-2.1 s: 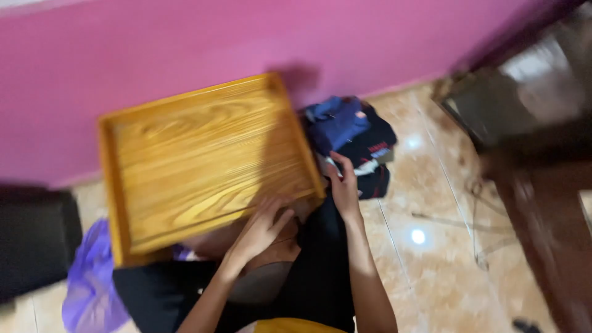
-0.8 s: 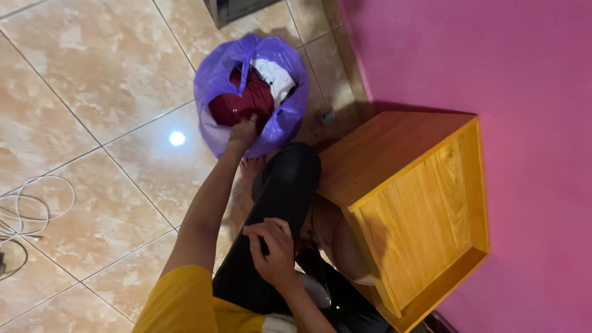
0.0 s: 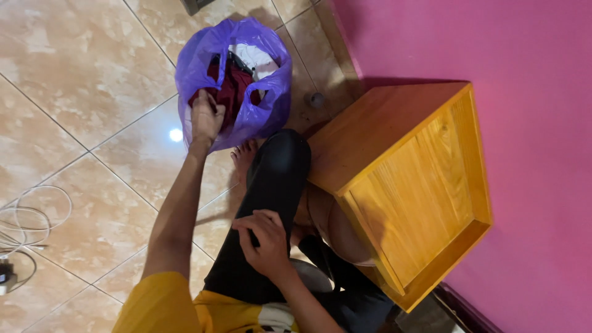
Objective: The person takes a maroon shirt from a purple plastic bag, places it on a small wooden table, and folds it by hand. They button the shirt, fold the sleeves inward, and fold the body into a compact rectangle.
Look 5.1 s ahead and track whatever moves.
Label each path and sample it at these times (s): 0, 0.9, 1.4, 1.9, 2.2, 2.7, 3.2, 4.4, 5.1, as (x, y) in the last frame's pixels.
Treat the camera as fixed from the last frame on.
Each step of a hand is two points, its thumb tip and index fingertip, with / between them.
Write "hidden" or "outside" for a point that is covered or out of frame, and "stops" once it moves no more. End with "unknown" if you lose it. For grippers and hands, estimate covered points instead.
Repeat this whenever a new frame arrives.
maroon button-up shirt: (227, 91) outside outside outside (443, 285) (433, 264) (414, 246) (401, 227) (404, 230)
left hand: (216, 106)/(212, 102) outside (374, 218)/(377, 208) (589, 259)/(547, 252) (485, 262)/(493, 248) (410, 227)/(411, 224) (432, 281)/(438, 279) (421, 266)/(422, 268) (415, 260)/(421, 264)
right hand: (241, 226)/(234, 227) outside outside outside (487, 332)/(491, 326) (462, 318)/(462, 316) (441, 286)/(454, 276) (433, 260)/(434, 258) (433, 270)/(433, 265)

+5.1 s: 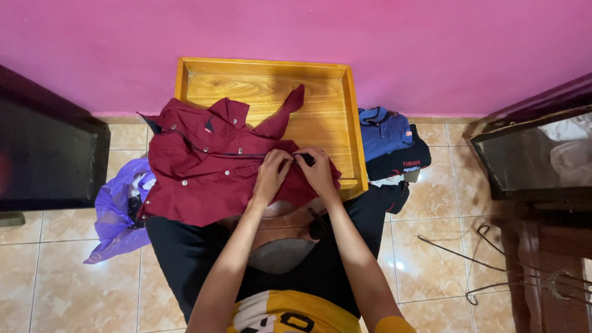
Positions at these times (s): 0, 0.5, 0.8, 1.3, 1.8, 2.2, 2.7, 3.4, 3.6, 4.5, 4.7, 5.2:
left hand: (289, 162)/(293, 160) (289, 161)/(290, 150) (290, 160)/(294, 154) (285, 164)/(284, 157) (265, 176)/(268, 171) (263, 168)/(268, 165) (276, 164)/(279, 160) (273, 161)/(272, 156) (273, 161)/(272, 156) (250, 166)/(251, 162) stops
right hand: (296, 154)/(293, 151) (296, 156)/(293, 154) (298, 154)/(294, 153) (307, 154)/(305, 152) (277, 158)/(273, 147) (280, 144)/(279, 146) (279, 151)/(277, 149) (276, 155)/(273, 155) (276, 156)/(274, 156) (290, 151)/(292, 146) (260, 154)/(256, 145) (256, 145)/(255, 143)

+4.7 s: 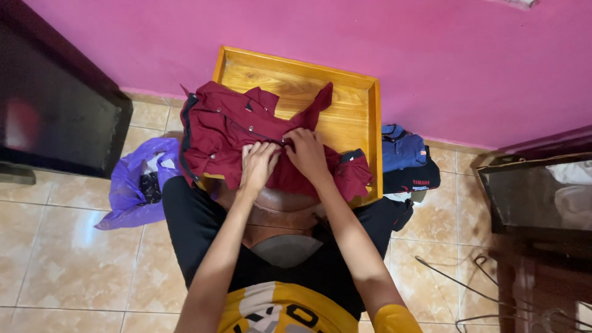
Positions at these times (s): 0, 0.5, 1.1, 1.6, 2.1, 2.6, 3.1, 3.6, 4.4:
left hand: (278, 154)/(280, 149) (276, 156)/(278, 150) (277, 157)/(276, 154) (277, 158)/(279, 156) (275, 159)/(275, 151) (277, 157)/(280, 147) (268, 153)/(266, 149) (259, 148)/(260, 144) (261, 145)/(258, 142)
right hand: (287, 147)/(284, 138) (284, 138)/(283, 136) (282, 147)/(279, 146) (283, 147)/(277, 146) (282, 149)/(276, 148) (283, 148)/(278, 149) (312, 140)/(308, 136) (266, 137)/(267, 126) (267, 134)/(264, 134)

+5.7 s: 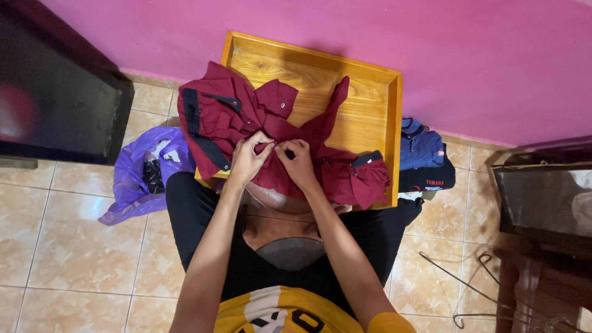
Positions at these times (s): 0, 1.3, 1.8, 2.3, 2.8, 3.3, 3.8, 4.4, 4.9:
maroon button-up shirt: (278, 143) (279, 146) (281, 146) (280, 155) stops
left hand: (273, 147)/(272, 142) (274, 152)/(271, 147) (276, 151)/(275, 145) (257, 152)/(256, 146) (254, 148)/(254, 142) (247, 144)/(251, 138) (241, 140)/(248, 136) (240, 144)/(241, 134) (241, 141)/(238, 137)
right hand: (277, 146)/(278, 151) (278, 146)/(274, 144) (280, 145)/(276, 143) (298, 147)/(299, 143) (259, 133)/(260, 127) (258, 132)/(258, 129) (249, 139)/(247, 134) (246, 139)/(244, 134) (248, 143)/(244, 140)

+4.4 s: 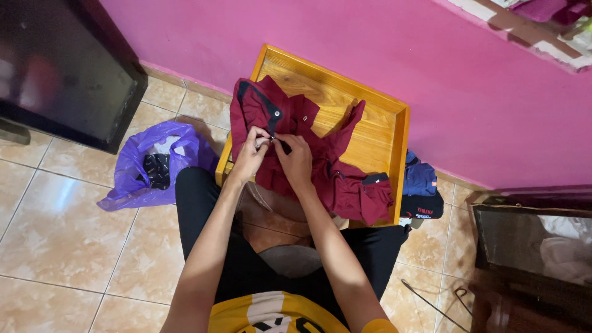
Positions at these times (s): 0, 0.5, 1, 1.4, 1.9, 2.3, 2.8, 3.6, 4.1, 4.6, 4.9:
left hand: (265, 144)/(267, 136) (265, 142)/(263, 139) (271, 146)/(270, 138) (256, 151)/(258, 142) (258, 126)/(261, 117) (255, 123)/(252, 124) (258, 128)/(258, 123) (259, 129)/(259, 127) (255, 124)/(249, 125) (256, 129)/(255, 119) (257, 133)/(254, 124)
right hand: (276, 140)/(274, 135) (275, 145)/(272, 141) (279, 143)/(276, 143) (300, 142)/(299, 138) (277, 115)/(281, 112) (264, 130)/(267, 128) (263, 131)/(263, 127) (261, 132)/(262, 129) (261, 143)/(261, 128) (261, 150)/(258, 134) (262, 148)/(257, 139)

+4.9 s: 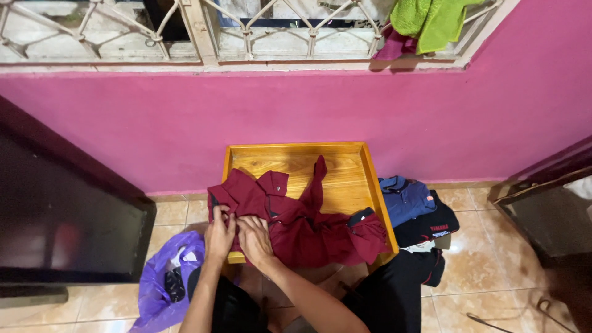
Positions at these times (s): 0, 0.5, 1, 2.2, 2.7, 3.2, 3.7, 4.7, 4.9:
maroon button-up shirt: (290, 226) (290, 225) (288, 223) (288, 224) (287, 223) (282, 224) (285, 242) (287, 212) (278, 221)
left hand: (233, 217)/(229, 210) (233, 217)/(226, 211) (237, 220)/(232, 224) (234, 217)/(232, 220) (226, 225)/(225, 225) (224, 253)/(223, 251) (109, 248)/(85, 247) (233, 235)/(230, 230) (200, 230)/(193, 214)
right hand: (241, 228)/(234, 222) (234, 215)/(234, 211) (241, 212)/(241, 209) (237, 219)/(233, 216) (258, 237)/(259, 215) (357, 238)/(361, 238) (473, 208)/(467, 209) (348, 221)/(331, 232) (364, 193)/(341, 201)

